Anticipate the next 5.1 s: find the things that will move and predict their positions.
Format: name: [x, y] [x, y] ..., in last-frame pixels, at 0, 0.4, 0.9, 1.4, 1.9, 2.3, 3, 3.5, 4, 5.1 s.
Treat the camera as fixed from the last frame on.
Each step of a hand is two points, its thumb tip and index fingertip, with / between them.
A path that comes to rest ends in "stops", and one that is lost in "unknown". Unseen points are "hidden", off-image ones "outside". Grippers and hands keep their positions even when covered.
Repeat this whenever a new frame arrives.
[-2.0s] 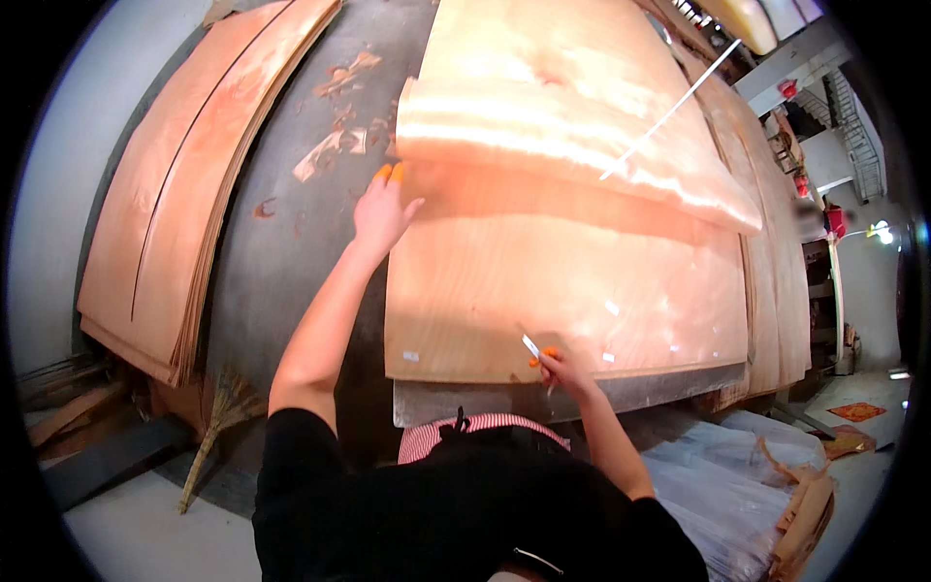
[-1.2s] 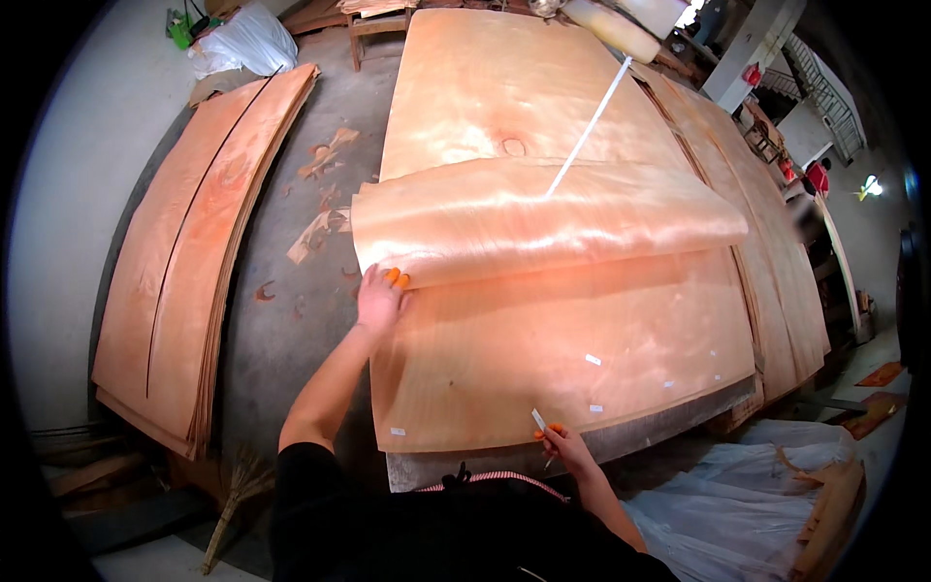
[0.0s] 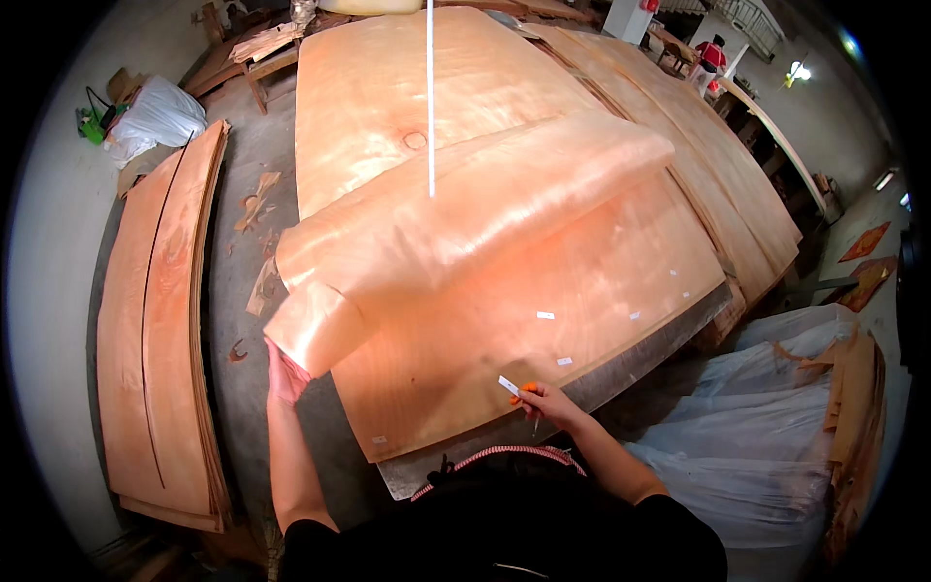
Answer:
bunch of thin wood veneer sheets: [473, 211] [472, 219] [434, 268] [444, 290] [478, 275] [570, 232] [599, 224] [586, 176] [586, 173] [569, 188]
white paper tape strip: [511, 387] [489, 407] [457, 415] [447, 417] [482, 399] [512, 384] [656, 314] [659, 289] [701, 291] [694, 339]
left hand: [267, 335]/[302, 327] [363, 403]/[365, 400] [435, 463]/[409, 436] [462, 452]/[428, 421] [420, 420]/[431, 415] [389, 366]/[389, 354] [365, 376]/[373, 372] [390, 388]/[392, 382] [399, 370]/[401, 367] [293, 206]/[306, 193]
right hand: [519, 393]/[512, 402] [503, 407]/[499, 414] [469, 415]/[471, 423] [446, 385]/[444, 389] [504, 387]/[500, 375] [523, 386]/[523, 387] [659, 318]/[650, 321] [665, 287]/[659, 286] [702, 289]/[698, 285] [695, 341]/[691, 336]

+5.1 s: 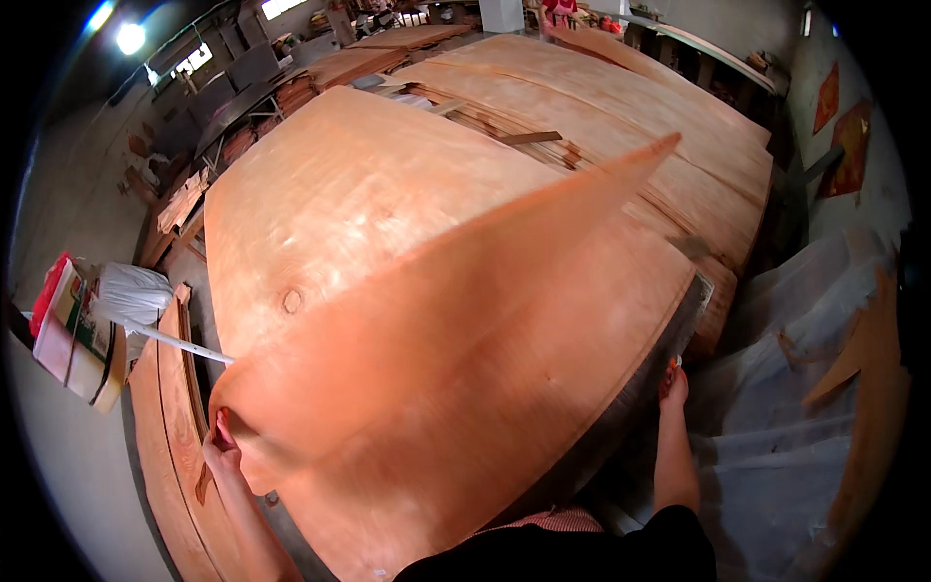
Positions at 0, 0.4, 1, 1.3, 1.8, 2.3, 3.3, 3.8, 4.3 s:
bunch of thin wood veneer sheets: [429, 298] [404, 248] [412, 284] [408, 285] [400, 283] [378, 300] stops
white paper tape strip: [676, 362] [678, 366] [659, 360] [655, 370] [643, 369] [629, 371] [529, 432] [448, 487] [463, 505]
left hand: [212, 427]/[217, 411] [195, 362]/[204, 353] [368, 399]/[337, 364] [360, 385]/[328, 357] [368, 380]/[343, 351] [374, 419]/[348, 396] [424, 520]/[392, 504] [450, 551]/[418, 534] [467, 552]/[438, 534]
right hand: [679, 365]/[673, 360] [680, 368]/[675, 364] [662, 362]/[657, 360] [659, 370]/[653, 369] [648, 371]/[643, 370] [634, 372]/[628, 371] [535, 438]/[529, 440] [455, 488]/[457, 492] [468, 504]/[473, 506]

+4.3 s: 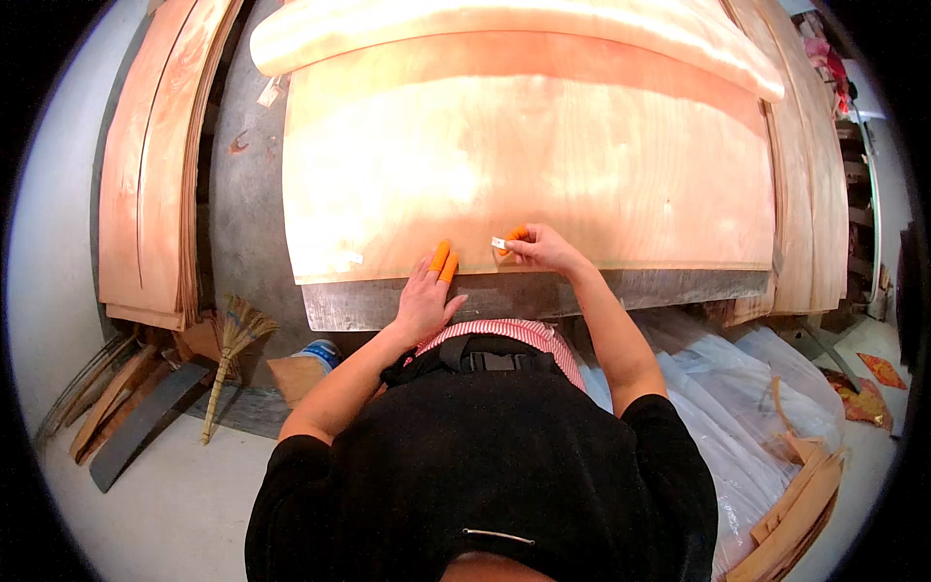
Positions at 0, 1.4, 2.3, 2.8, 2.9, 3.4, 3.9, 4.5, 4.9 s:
white paper tape strip: [499, 243] [485, 230] [487, 230] [492, 231] [499, 227] [477, 210] [476, 209] [485, 208] [506, 208]
left hand: [462, 297]/[453, 256] [504, 287]/[493, 240] [508, 285]/[498, 237] [508, 285]/[497, 238] [508, 285]/[497, 238] [498, 269]/[478, 221] [498, 265]/[486, 216] [508, 260]/[485, 210] [510, 263]/[486, 210]
right hand: [507, 245]/[507, 251] [499, 233]/[506, 232] [499, 233]/[504, 234] [506, 234]/[510, 234] [511, 229]/[511, 233] [489, 210]/[496, 215] [490, 209]/[496, 215] [491, 208]/[501, 210] [525, 201]/[530, 201]

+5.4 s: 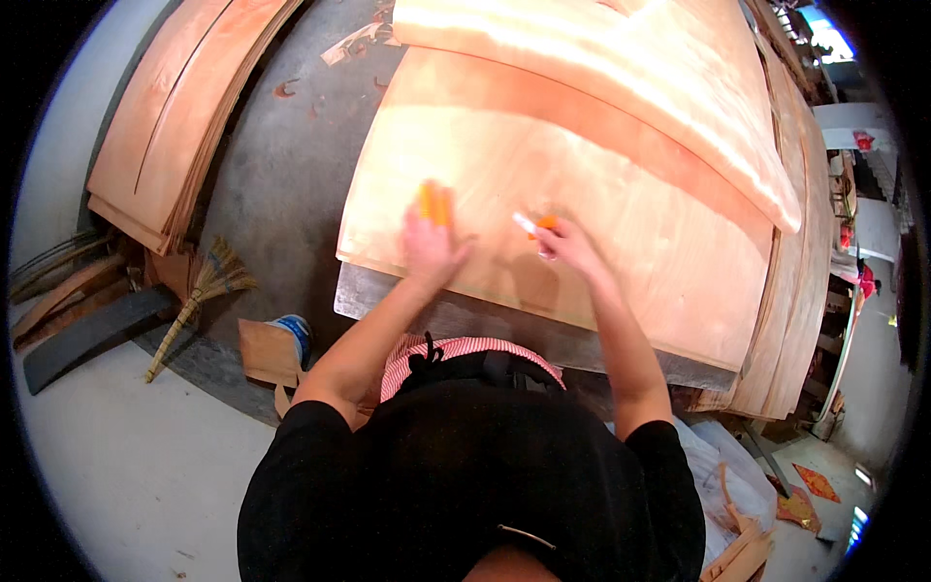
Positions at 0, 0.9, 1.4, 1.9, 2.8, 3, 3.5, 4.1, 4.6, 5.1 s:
white paper tape strip: [525, 223] [498, 181] [639, 325] [635, 318] [649, 324] [647, 321] [647, 321] [647, 321] [647, 321] hidden
white paper tape strip: hidden [794, 106] [794, 106] [794, 106] [794, 106] [794, 106] [794, 106] hidden [509, 23] [730, 333]
left hand: [478, 249]/[451, 204] [439, 246]/[428, 199] [441, 242]/[440, 202] [586, 345]/[602, 311] [572, 330]/[585, 308] [564, 331]/[577, 311] [560, 320]/[565, 304] outside outside [714, 315]/[720, 297]
right hand: [537, 229]/[534, 236] [501, 186]/[506, 193] [636, 328]/[632, 328] [623, 314]/[619, 315] [609, 332]/[615, 318] [602, 334]/[603, 321] [605, 332]/[614, 313] [608, 335]/[612, 320] [598, 339]/[596, 328] [670, 313]/[697, 293]

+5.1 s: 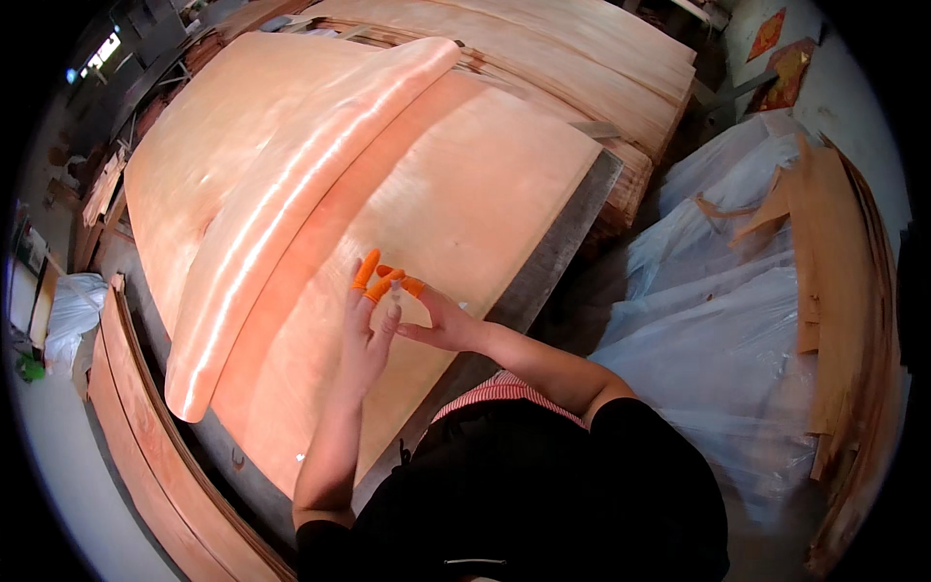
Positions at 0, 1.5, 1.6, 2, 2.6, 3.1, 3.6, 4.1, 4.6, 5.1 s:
white paper tape strip: [394, 295] [424, 240] [426, 230] [534, 148] [522, 148] [552, 150] [558, 179] [560, 180] [565, 144] [587, 190]
left hand: [384, 302]/[384, 272] [455, 315]/[415, 303] [453, 315]/[414, 304] [444, 259]/[421, 250] [535, 184]/[514, 164] [532, 183]/[514, 166] [572, 220]/[557, 201] [575, 218]/[558, 198] [572, 225]/[558, 201] [405, 207]/[391, 193]
right hand: [402, 326]/[393, 284] [427, 261]/[431, 263] [427, 253]/[430, 255] [538, 154]/[535, 159] [524, 160]/[527, 163] [555, 149]/[556, 152] [557, 191]/[561, 194] [560, 193]/[564, 188] [568, 144]/[568, 143] [594, 189]/[591, 194]

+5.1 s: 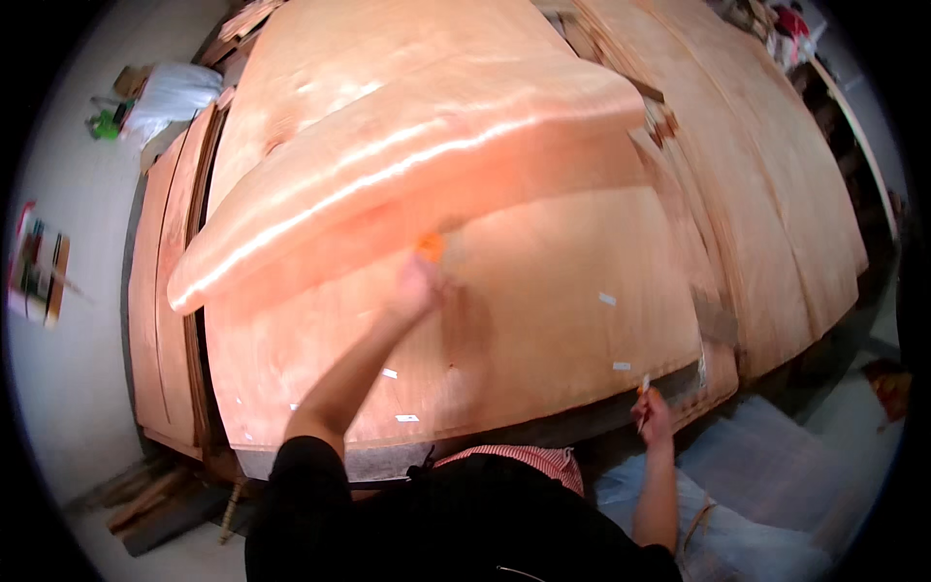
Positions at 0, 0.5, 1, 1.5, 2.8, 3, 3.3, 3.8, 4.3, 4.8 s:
bunch of thin wood veneer sheets: [407, 145] [349, 166] [320, 193] [350, 180] [357, 199] [369, 212] [357, 206] [347, 174] [349, 163] [316, 200]
white paper tape strip: [646, 384] [623, 409] [593, 426] [590, 435] [555, 414] [565, 428] [560, 430] [568, 449] [551, 450] [523, 407]
left hand: [446, 278]/[442, 252] [305, 238]/[276, 215] [305, 268]/[273, 245] [278, 270]/[257, 249] [231, 284]/[214, 276] [251, 298]/[249, 296] [297, 327]/[277, 302] [296, 249]/[268, 227] [314, 219]/[293, 197] [410, 432]/[396, 399]
right hand: [652, 391]/[644, 393] [627, 414]/[619, 417] [600, 435]/[587, 432] [596, 443]/[584, 437] [564, 425]/[555, 407] [572, 435]/[564, 418] [566, 433]/[558, 416] [571, 449]/[564, 432] [558, 458]/[553, 447] [531, 410]/[525, 403]

